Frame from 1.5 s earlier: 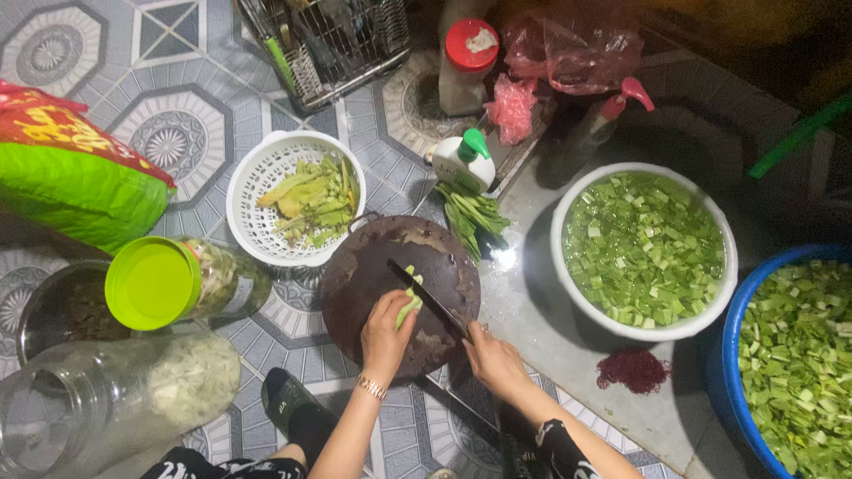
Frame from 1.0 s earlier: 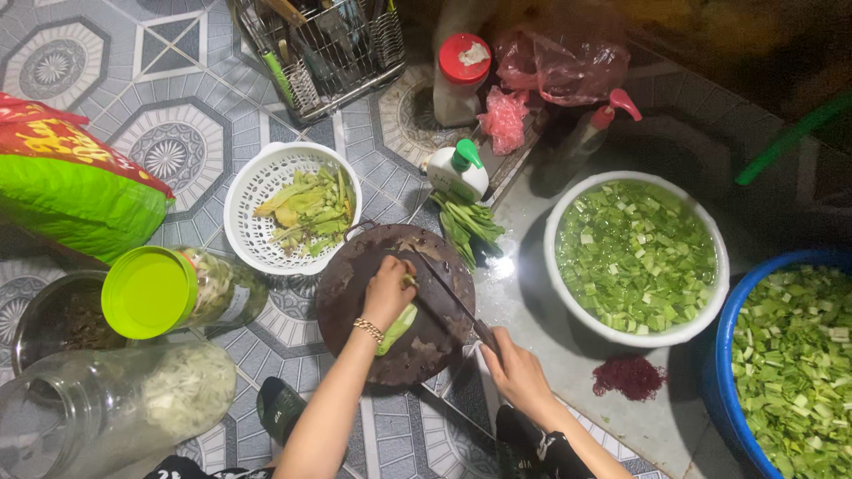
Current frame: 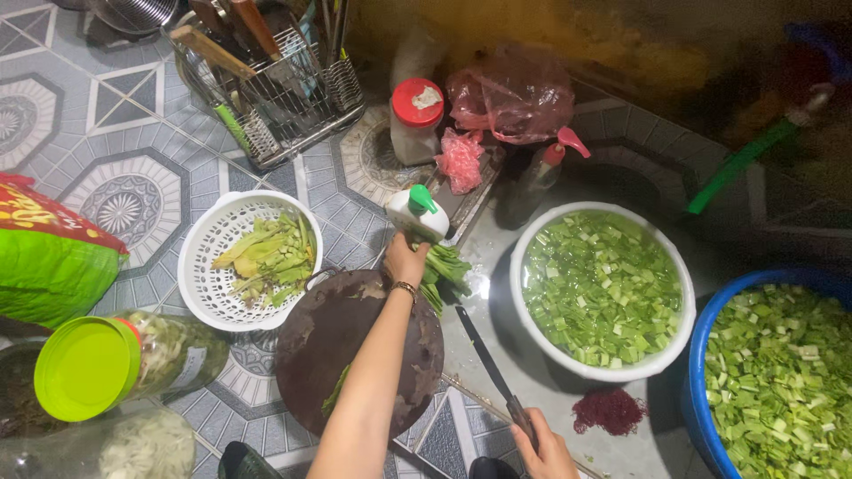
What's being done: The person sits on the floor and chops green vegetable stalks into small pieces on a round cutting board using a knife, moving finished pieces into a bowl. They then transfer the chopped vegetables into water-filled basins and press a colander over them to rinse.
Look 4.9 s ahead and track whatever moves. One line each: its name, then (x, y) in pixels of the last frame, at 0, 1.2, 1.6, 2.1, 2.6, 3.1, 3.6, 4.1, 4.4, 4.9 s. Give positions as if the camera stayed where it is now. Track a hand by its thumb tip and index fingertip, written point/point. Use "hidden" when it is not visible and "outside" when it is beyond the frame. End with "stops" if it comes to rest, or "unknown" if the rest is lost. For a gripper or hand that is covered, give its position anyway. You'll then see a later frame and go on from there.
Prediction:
large dark kitchen knife: (489, 362) (426, 345) (418, 344) (419, 362) (410, 340) (430, 339) (408, 336) (449, 328) (456, 341) (436, 352)
bunch of leafy green stalks: (417, 230) (364, 329) (362, 341) (355, 351) (357, 358) (350, 375) (350, 375) (350, 375) (347, 360) (348, 363)
left hand: (430, 241)/(407, 231) (369, 329)/(367, 314) (379, 335)/(371, 321) (377, 336)/(373, 322) (372, 344)/(368, 329) (401, 318)/(397, 309) (360, 289)/(385, 289) (310, 262)/(283, 243) (400, 373)/(410, 362) (400, 349)/(392, 345)
right hand: (515, 428)/(520, 415) (450, 390)/(458, 380) (442, 389)/(452, 379) (450, 403)/(455, 382) (438, 384)/(447, 371) (459, 393)/(470, 385) (443, 388)/(443, 396) (474, 384)/(472, 384) (480, 397)/(481, 403) (455, 413)/(460, 410)

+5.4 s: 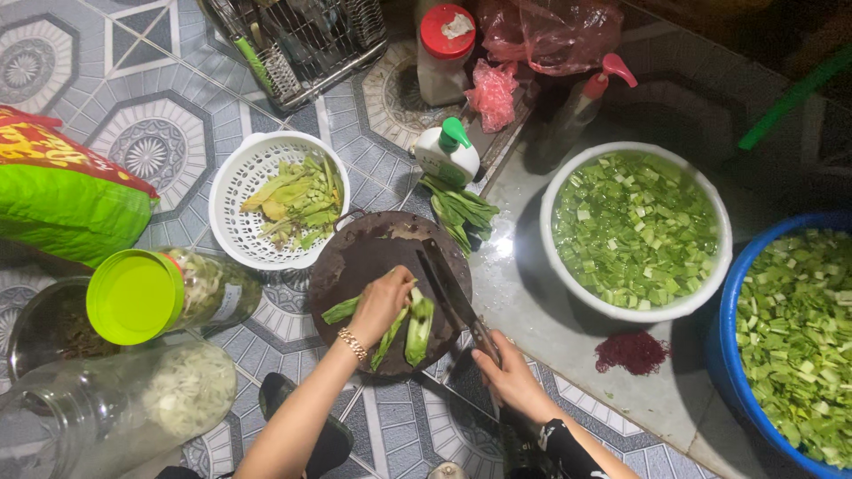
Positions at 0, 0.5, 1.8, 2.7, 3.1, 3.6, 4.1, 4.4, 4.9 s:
large dark kitchen knife: (457, 295) (464, 294) (450, 312) (477, 303) (459, 301) (442, 317) stops
bunch of leafy green stalks: (377, 314) (389, 298) (389, 298) (389, 298) (389, 298) (389, 298) (394, 296) (389, 299) (384, 302)
left hand: (411, 285)/(408, 281) (368, 252)/(375, 243) (403, 255)/(401, 248) (416, 243)/(416, 239) (379, 270)/(374, 251) (378, 275)/(377, 267) (394, 287)/(397, 274) (388, 277)/(390, 268) (379, 273)/(378, 266)
right hand: (472, 352)/(481, 352) (480, 353)/(487, 352) (478, 369)/(479, 368) (495, 364)/(499, 360) (487, 365)/(490, 365) (477, 367)/(481, 371) stops

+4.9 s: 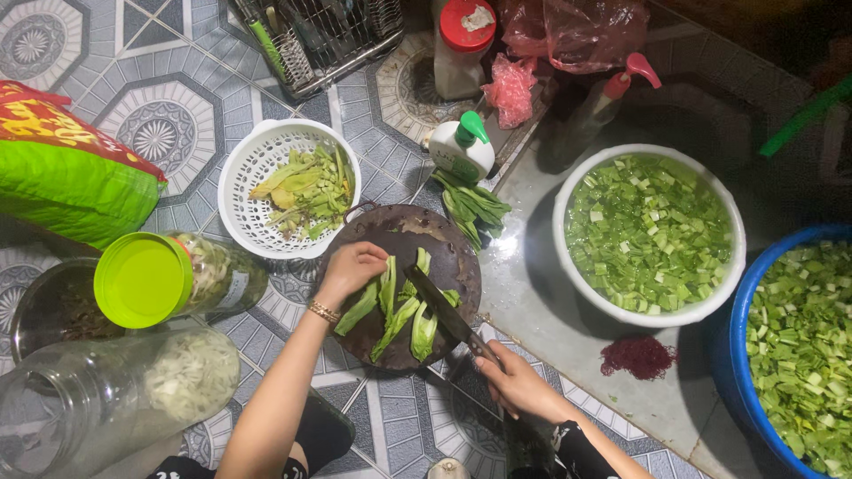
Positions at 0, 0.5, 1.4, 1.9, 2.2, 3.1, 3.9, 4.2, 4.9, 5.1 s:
large dark kitchen knife: (445, 310) (447, 308) (458, 300) (441, 315) (448, 312) (455, 325) (459, 316) (472, 303) (486, 293) (484, 286)
bunch of leafy green stalks: (389, 295) (397, 292) (395, 295) (393, 295) (393, 295) (396, 285) (392, 285) (400, 279) stops
left hand: (383, 266)/(383, 259) (397, 266)/(395, 259) (398, 269)/(392, 255) (391, 257)/(387, 256) (362, 224)/(364, 216) (393, 320)/(385, 320) (373, 305)/(369, 282) (412, 304)/(422, 296) (386, 287)/(379, 279) (397, 293)/(386, 287)
right hand: (479, 362)/(481, 367) (482, 362)/(484, 365) (493, 357)/(494, 358) (484, 366)/(487, 367) (487, 362)/(490, 367) (500, 376)/(505, 375) (502, 373)/(507, 368) (508, 364)/(510, 359) (515, 352)/(521, 353) (515, 345)/(524, 343)

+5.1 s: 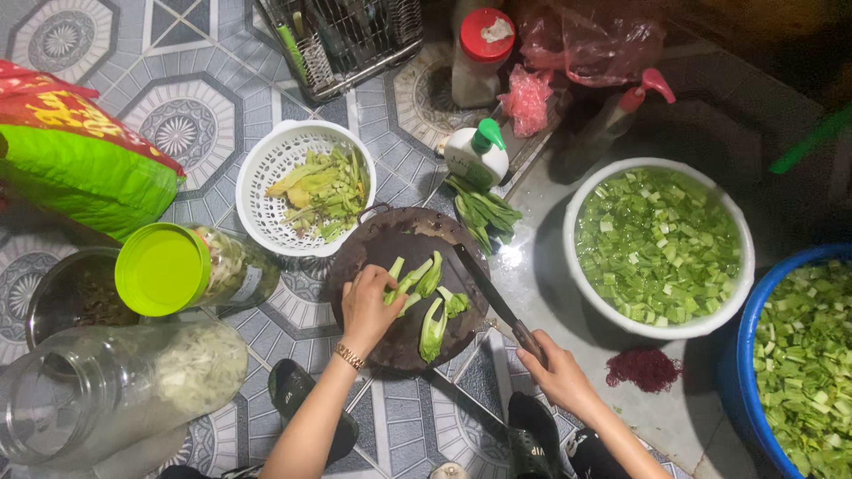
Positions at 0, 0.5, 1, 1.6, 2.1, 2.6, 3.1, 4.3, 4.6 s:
large dark kitchen knife: (490, 293) (476, 284) (461, 293) (466, 285) (464, 284) (464, 286) (464, 284) (462, 303) (459, 311)
short pale green vegetable stalk: (433, 330) (433, 330) (433, 330) (435, 323) (397, 340) (421, 335) stops
left hand: (403, 296)/(394, 288) (395, 286)/(386, 288) (438, 279)/(420, 254) (436, 333)/(430, 320) (445, 309)/(425, 308) (411, 280)/(405, 271) (370, 306)/(372, 295) (425, 288)/(420, 271) (423, 288)/(417, 272)
right hand: (519, 352)/(528, 351) (502, 332)/(514, 324) (483, 338)/(492, 331) (487, 330)/(499, 323) (483, 333)/(492, 329) (488, 336)/(497, 328) (490, 333)/(499, 327) (487, 340)/(498, 334) (490, 350)/(502, 344)

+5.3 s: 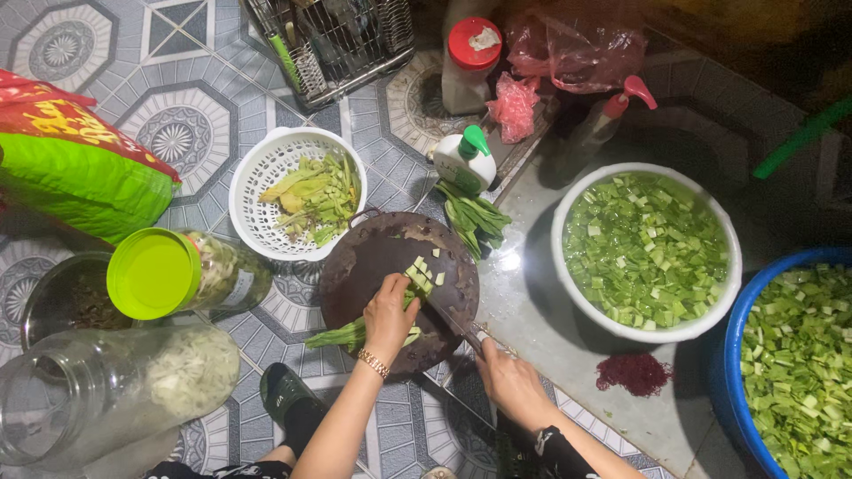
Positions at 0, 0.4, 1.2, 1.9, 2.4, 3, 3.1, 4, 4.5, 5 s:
large dark kitchen knife: (450, 317) (435, 301) (433, 298) (434, 305) (433, 316) (442, 303) (443, 303) (440, 329) (434, 329) (419, 316)
short pale green vegetable stalk: (407, 334) (407, 334) (407, 334) (407, 334) (400, 338) (383, 318) (381, 309) (379, 315) (373, 318) (370, 325)
bunch of leafy green stalks: (399, 301) (403, 300) (402, 303) (399, 308) (363, 329) (362, 322) (362, 314) (366, 319) stops
left hand: (416, 302)/(408, 283) (417, 308)/(404, 283) (411, 314)/(399, 291) (407, 315)/(404, 304) (403, 307)/(403, 298) (400, 319)/(388, 305) (403, 310)/(388, 294) (397, 315)/(395, 304) (395, 315)/(385, 303) (395, 320)/(385, 305)
right hand: (480, 362)/(489, 354) (464, 341)/(474, 330) (464, 349)/(477, 340) (468, 349)/(478, 337) (470, 355)/(479, 343) (476, 348)/(486, 332) (474, 349)/(484, 327) (472, 368)/(482, 356) (463, 364)/(473, 349) (451, 352)/(461, 340)

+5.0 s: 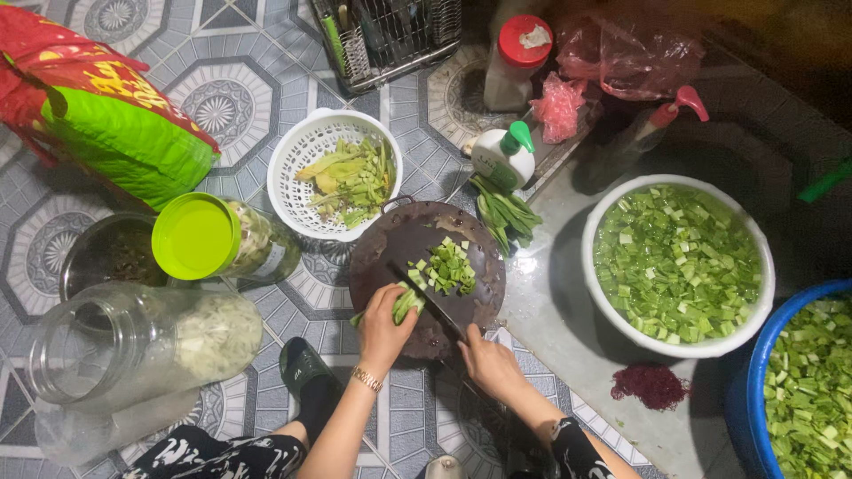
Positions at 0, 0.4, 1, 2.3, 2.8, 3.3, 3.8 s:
large dark kitchen knife: (434, 307) (442, 328) (442, 335) (432, 302) (427, 311) (426, 317) (479, 272)
left hand: (412, 309)/(403, 293) (408, 314)/(401, 299) (405, 318)/(395, 301) (398, 316)/(392, 304) (394, 318)/(390, 306) (396, 313)/(393, 301) (467, 292)/(428, 240)
right hand: (462, 346)/(473, 336) (470, 369)/(480, 361) (473, 375)/(484, 365) (466, 348)/(477, 338) (461, 356)/(472, 347) (462, 361)/(472, 347) (503, 319)/(517, 315)

